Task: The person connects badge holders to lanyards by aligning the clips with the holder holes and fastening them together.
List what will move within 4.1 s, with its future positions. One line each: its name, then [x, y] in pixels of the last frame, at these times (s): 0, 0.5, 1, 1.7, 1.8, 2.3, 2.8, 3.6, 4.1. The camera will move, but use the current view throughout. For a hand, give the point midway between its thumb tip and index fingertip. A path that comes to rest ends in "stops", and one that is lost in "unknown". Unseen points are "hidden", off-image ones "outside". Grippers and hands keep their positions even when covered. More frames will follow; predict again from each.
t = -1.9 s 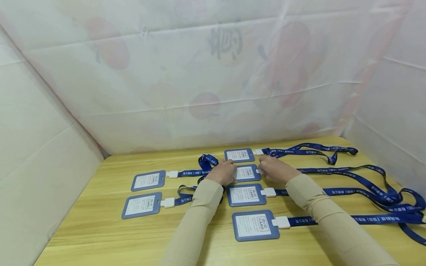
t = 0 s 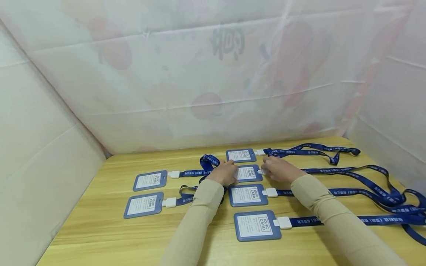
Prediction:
left hand: [242, 178] [242, 179] [242, 179] [242, 179] [243, 179] [245, 176] [245, 172] [245, 169] [242, 165]
right hand: [268, 175] [267, 174] [267, 174] [266, 174] [267, 174] [268, 175] [266, 171] [266, 166] [264, 162]

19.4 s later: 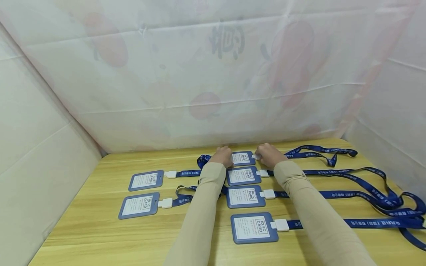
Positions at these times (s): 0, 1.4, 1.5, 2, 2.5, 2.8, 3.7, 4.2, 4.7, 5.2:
left hand: [237, 164] [238, 163] [238, 163] [238, 164] [238, 163] [238, 162] [237, 160] [241, 156] [238, 152] [228, 153]

